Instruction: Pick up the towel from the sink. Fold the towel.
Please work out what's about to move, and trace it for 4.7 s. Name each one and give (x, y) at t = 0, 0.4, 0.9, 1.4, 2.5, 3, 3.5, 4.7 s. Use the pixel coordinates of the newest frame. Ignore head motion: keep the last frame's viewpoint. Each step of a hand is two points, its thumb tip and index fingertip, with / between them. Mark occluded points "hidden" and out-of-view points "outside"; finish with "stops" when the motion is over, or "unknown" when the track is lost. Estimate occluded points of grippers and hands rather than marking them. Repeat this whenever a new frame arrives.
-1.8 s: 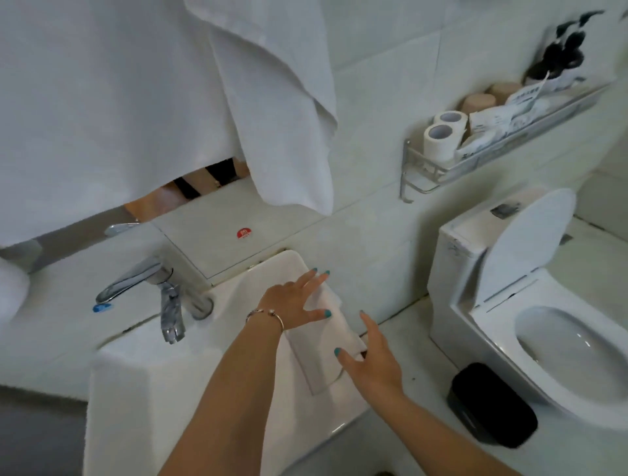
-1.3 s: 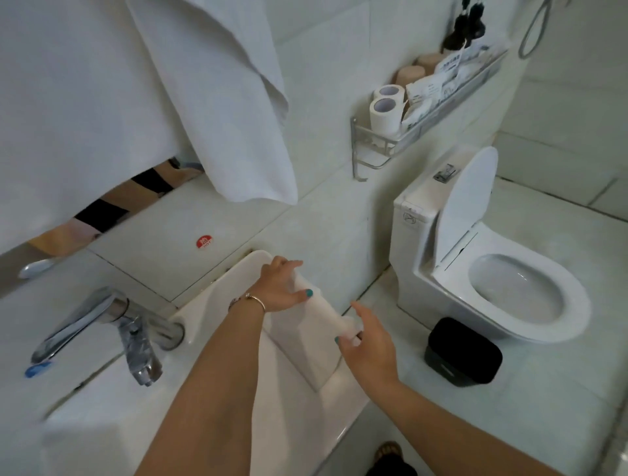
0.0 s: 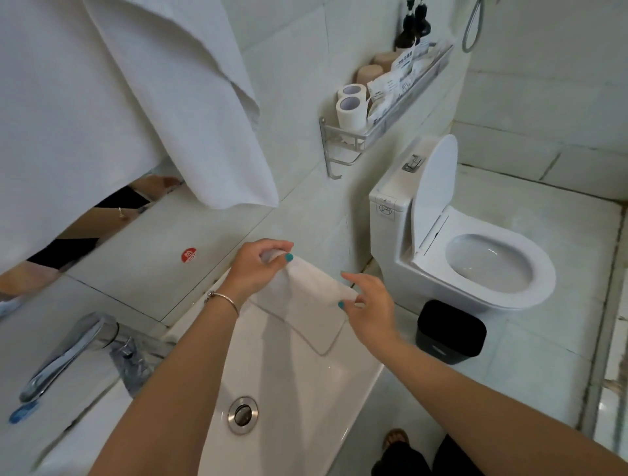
small white towel: (304, 300) (324, 267) (413, 231) (502, 242) (550, 307) (506, 323) (494, 337) (515, 376)
left hand: (290, 256)/(293, 246) (305, 228)/(310, 210) (379, 217)/(387, 180) (466, 216)/(477, 198) (513, 282)/(526, 275) (485, 327)/(490, 309) (489, 347)/(481, 323) (494, 380)/(511, 364)
right hand: (344, 304)/(339, 274) (355, 274)/(369, 244) (468, 228)/(469, 223) (569, 232)/(583, 236) (615, 282)/(599, 266) (552, 312)/(533, 300) (528, 335)/(515, 323) (548, 384)/(535, 367)

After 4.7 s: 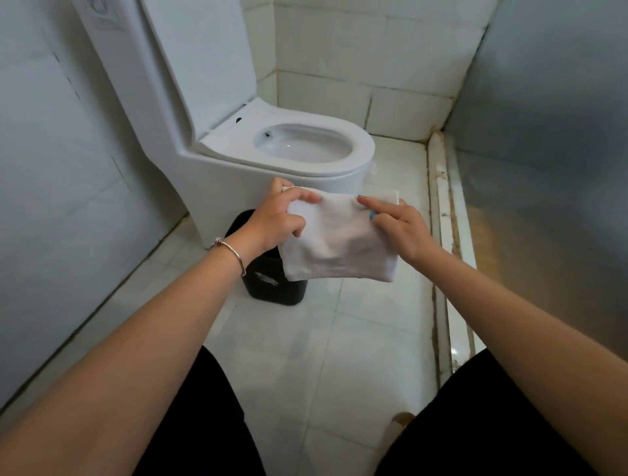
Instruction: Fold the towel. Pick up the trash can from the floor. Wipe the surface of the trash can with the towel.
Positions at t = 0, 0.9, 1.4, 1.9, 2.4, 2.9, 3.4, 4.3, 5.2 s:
small white towel: (339, 236) (329, 219) (329, 192) (332, 185) (348, 204) (383, 217) (378, 222) (373, 243) (361, 290)
black trash can: (269, 270) (269, 270) (269, 270) (269, 270) (269, 270) (274, 242) (298, 263) (317, 279) (312, 278)
left hand: (298, 227)/(321, 201) (301, 213)/(307, 186) (310, 183)/(310, 149) (310, 150)/(334, 151) (295, 190)/(296, 174) (312, 261)/(306, 232) (313, 260)/(301, 231) (329, 287)/(303, 237) (323, 289)/(297, 243)
right hand: (374, 219)/(355, 201) (356, 216)/(344, 180) (342, 181)/(342, 164) (317, 198)/(335, 156) (355, 207)/(347, 163) (392, 217)/(387, 176) (385, 222)/(379, 179) (381, 241)/(375, 198) (353, 270)/(360, 253)

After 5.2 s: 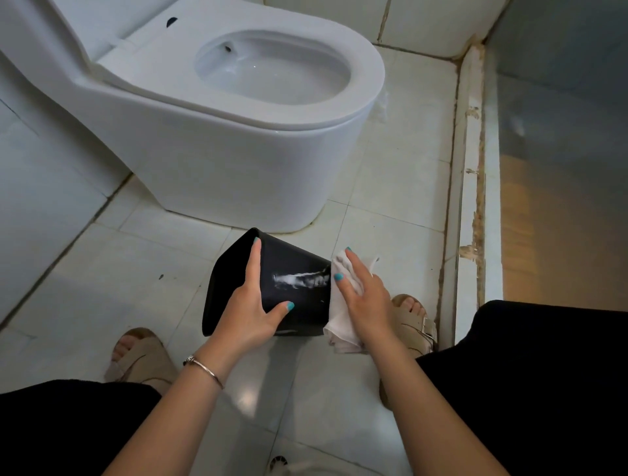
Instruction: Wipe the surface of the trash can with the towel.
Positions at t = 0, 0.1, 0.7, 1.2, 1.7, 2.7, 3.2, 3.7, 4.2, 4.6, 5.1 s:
small white towel: (345, 299) (347, 298) (339, 297) (337, 293) (333, 290) (316, 293) (333, 292) (343, 298) (340, 300) (337, 301) (330, 301)
left hand: (292, 302)/(254, 237) (292, 302)/(256, 237) (282, 303)/(253, 243) (287, 303)/(259, 242) (287, 305)/(259, 242) (278, 306)/(250, 244) (284, 303)/(255, 242) (285, 305)/(260, 242) (278, 308)/(256, 243) stops
right hand: (337, 271)/(349, 246) (344, 272)/(352, 248) (335, 278)/(338, 250) (332, 277)/(336, 247) (328, 272)/(334, 242) (325, 291)/(293, 263) (315, 276)/(341, 238) (334, 280)/(348, 247) (333, 286)/(345, 251) (330, 286)/(342, 253) (325, 289)/(332, 254)

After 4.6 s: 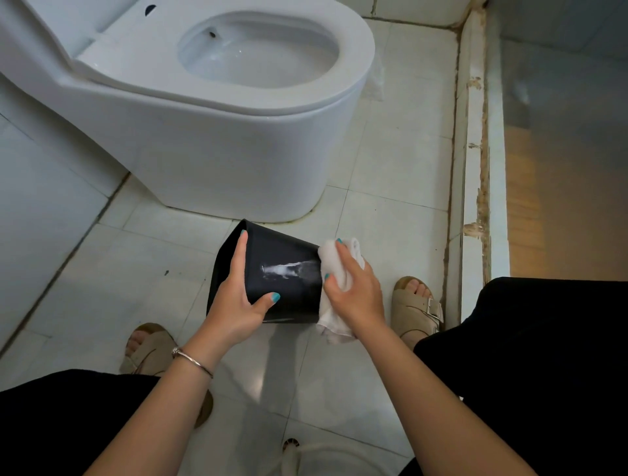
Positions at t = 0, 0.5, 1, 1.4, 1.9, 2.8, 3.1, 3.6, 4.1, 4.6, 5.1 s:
small white towel: (338, 287) (330, 287) (315, 292) (319, 293) (335, 296) (308, 293) (298, 290) (320, 291) (335, 291) (321, 297) (327, 298)
left hand: (276, 293)/(244, 230) (279, 293)/(247, 230) (270, 296)/(239, 233) (270, 294)/(239, 233) (270, 292)/(237, 231) (269, 302)/(241, 236) (278, 302)/(247, 236) (277, 304)/(251, 241) (278, 302)/(250, 239) (271, 303)/(245, 242) (270, 301)/(242, 239)
right hand: (329, 272)/(340, 238) (324, 275)/(330, 241) (306, 288)/(302, 249) (312, 290)/(308, 252) (326, 291)/(322, 255) (299, 294)/(289, 254) (277, 285)/(279, 248) (310, 268)/(313, 242) (327, 273)/(329, 247) (309, 285)/(304, 256) (316, 287)/(310, 258)

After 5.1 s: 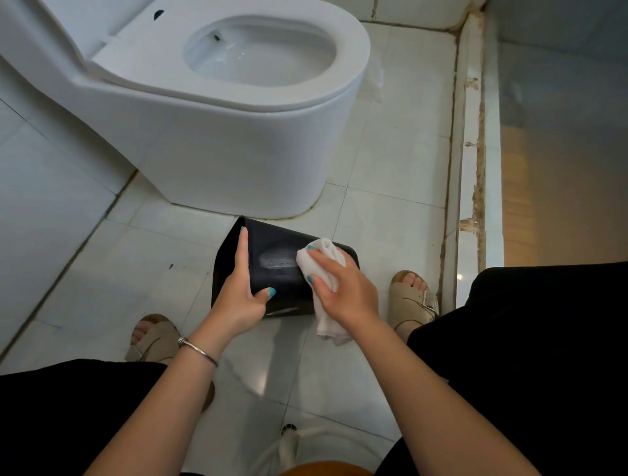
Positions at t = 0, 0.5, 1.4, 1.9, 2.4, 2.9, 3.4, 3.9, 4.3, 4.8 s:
small white towel: (323, 286) (336, 288) (292, 267) (321, 275) (304, 264) (311, 262) (306, 258) (296, 258) (341, 267) (335, 264)
left hand: (269, 288)/(242, 229) (268, 289)/(239, 229) (275, 291)/(252, 228) (271, 292)/(253, 225) (280, 288)/(258, 221) (277, 286)/(262, 216) (278, 290)/(265, 222) (269, 292)/(250, 225) (269, 290)/(251, 220) (275, 287)/(257, 219)
right hand: (312, 275)/(307, 247) (325, 270)/(322, 246) (280, 253)/(275, 225) (317, 254)/(319, 228) (289, 258)/(299, 216) (296, 249)/(316, 213) (296, 245)/(304, 210) (289, 250)/(291, 216) (336, 255)/(344, 229) (330, 251)/(337, 223)

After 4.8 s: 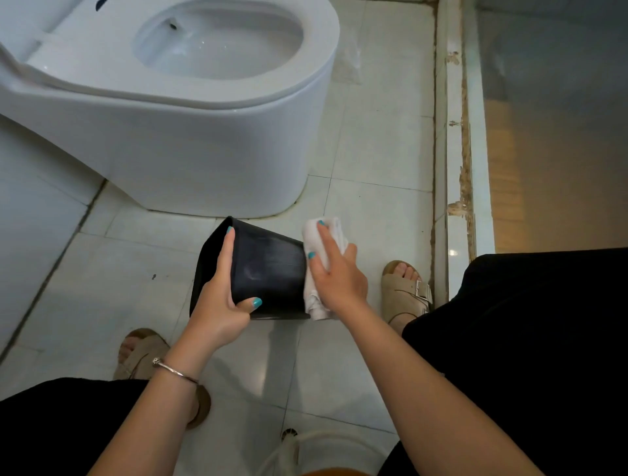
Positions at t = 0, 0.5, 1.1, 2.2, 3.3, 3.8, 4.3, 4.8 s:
small white towel: (322, 265) (281, 264) (290, 268) (292, 256) (282, 248) (292, 251) (318, 258) (307, 258)
left hand: (259, 296)/(232, 227) (253, 301)/(227, 230) (244, 297)/(214, 230) (257, 295)/(234, 227) (274, 296)/(250, 225) (265, 303)/(233, 231) (263, 297)/(219, 232) (257, 302)/(224, 237)
right hand: (315, 252)/(320, 222) (270, 257)/(271, 219) (279, 260)/(279, 226) (281, 245)/(282, 212) (270, 231)/(277, 198) (282, 239)/(285, 205) (310, 248)/(315, 219) (300, 245)/(301, 217)

